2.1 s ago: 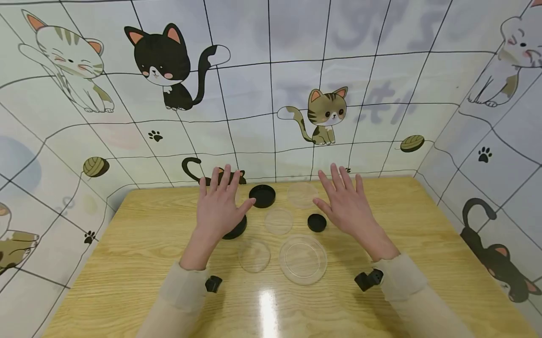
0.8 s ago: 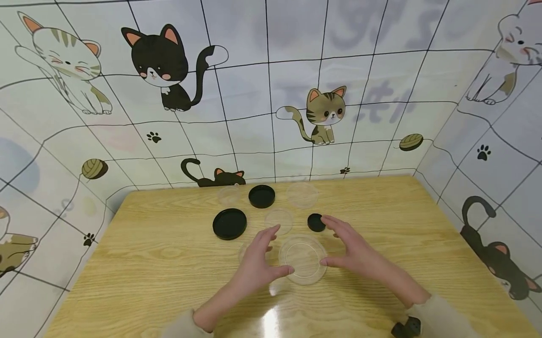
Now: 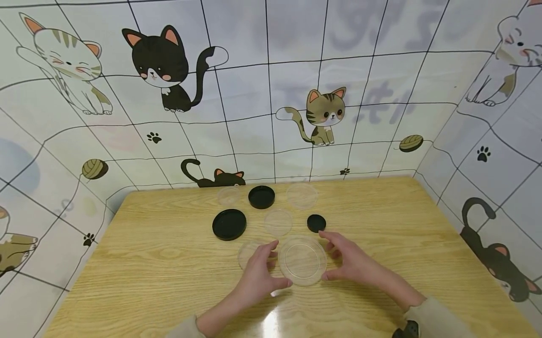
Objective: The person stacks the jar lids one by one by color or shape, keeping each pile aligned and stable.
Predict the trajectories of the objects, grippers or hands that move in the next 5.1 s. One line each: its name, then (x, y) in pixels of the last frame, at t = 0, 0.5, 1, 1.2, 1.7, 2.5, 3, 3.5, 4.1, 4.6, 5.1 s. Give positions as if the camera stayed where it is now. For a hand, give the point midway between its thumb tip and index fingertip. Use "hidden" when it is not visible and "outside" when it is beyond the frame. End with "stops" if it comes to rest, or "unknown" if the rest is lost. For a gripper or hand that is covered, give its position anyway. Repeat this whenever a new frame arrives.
large clear plastic lid: (302, 260) (306, 260) (314, 263) (317, 263) (317, 265) (304, 275) (284, 295) (269, 299) (263, 291) stops
left hand: (289, 262) (293, 263) (300, 264) (303, 263) (304, 268) (290, 281) (269, 302) (253, 303) (248, 292) (246, 290) (245, 288)
right hand: (324, 255) (326, 258) (332, 261) (335, 262) (336, 263) (322, 273) (303, 291) (290, 293) (285, 287) stops

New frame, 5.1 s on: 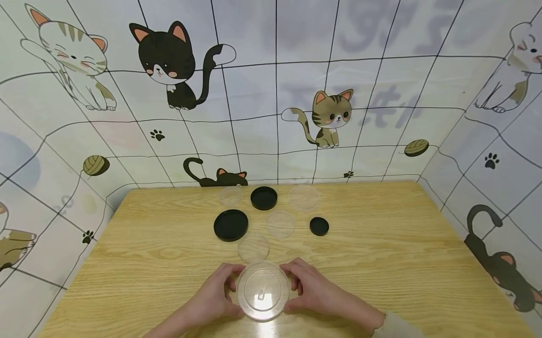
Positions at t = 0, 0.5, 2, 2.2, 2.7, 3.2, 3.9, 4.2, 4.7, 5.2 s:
medium clear plastic lid: (305, 197) (305, 197) (305, 197) (305, 197) (306, 196) (307, 197) (309, 199) (307, 198) (300, 199) (282, 220)
left hand: (247, 291) (241, 280) (295, 191) (294, 192) (297, 194) (300, 196) (302, 201) (301, 198) (292, 199) (270, 222)
right hand: (284, 288) (291, 276) (327, 195) (324, 197) (321, 199) (322, 201) (322, 202) (322, 201) (316, 200) (300, 221)

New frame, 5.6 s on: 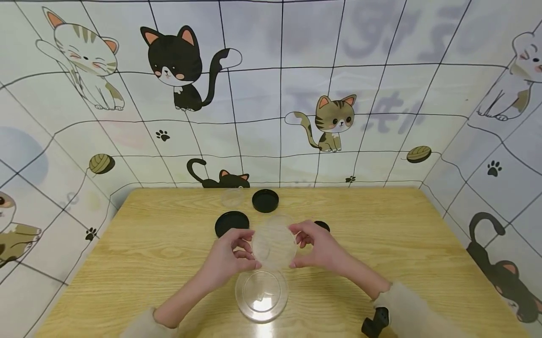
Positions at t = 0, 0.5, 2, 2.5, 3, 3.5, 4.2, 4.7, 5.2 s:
medium clear plastic lid: (274, 245) (262, 277) (258, 289) stops
left hand: (260, 251) (250, 282) (247, 295) (247, 295) (246, 292) (243, 262) (260, 226) (270, 214) (274, 214)
right hand: (292, 247) (280, 277) (273, 288) (274, 288) (274, 286) (281, 262) (296, 223) (296, 219) (296, 218)

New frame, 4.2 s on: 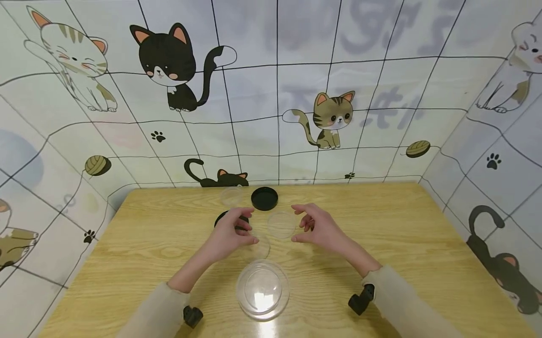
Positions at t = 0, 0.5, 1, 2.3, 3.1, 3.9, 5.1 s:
small clear plastic lid: (281, 224) (281, 224) (281, 224) (287, 224) (285, 220) (298, 247) (270, 284)
left hand: (259, 226) (269, 214) (273, 214) (280, 224) (279, 220) (291, 248) (262, 285)
right hand: (295, 223) (295, 219) (295, 217) (299, 224) (298, 220) (312, 249) (284, 284)

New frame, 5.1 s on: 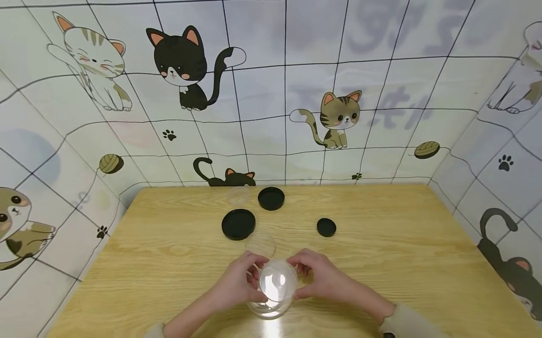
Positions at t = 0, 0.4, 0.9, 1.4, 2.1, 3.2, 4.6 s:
small clear plastic lid: (278, 281) (266, 282) stops
left hand: (271, 282) (259, 284) (254, 285) (255, 286) (253, 281) (249, 251) (253, 245)
right hand: (292, 281) (279, 284) (274, 284) (274, 283) (276, 276) (276, 243) (275, 242)

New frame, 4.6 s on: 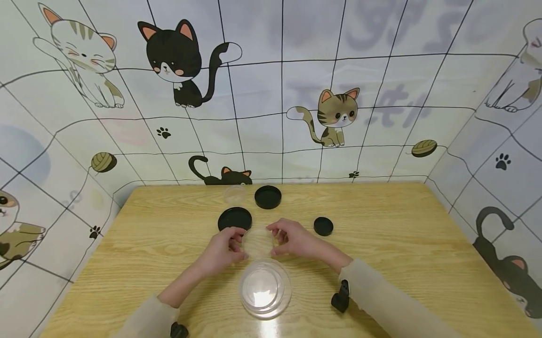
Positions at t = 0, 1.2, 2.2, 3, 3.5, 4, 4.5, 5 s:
small transparent lid: (257, 243) (257, 280) stops
left hand: (250, 245) (251, 283) (252, 286) (253, 286) (254, 286) (254, 285) (249, 271) (237, 233)
right hand: (272, 241) (272, 279) (273, 281) (272, 280) (273, 281) (273, 280) (276, 265) (275, 226)

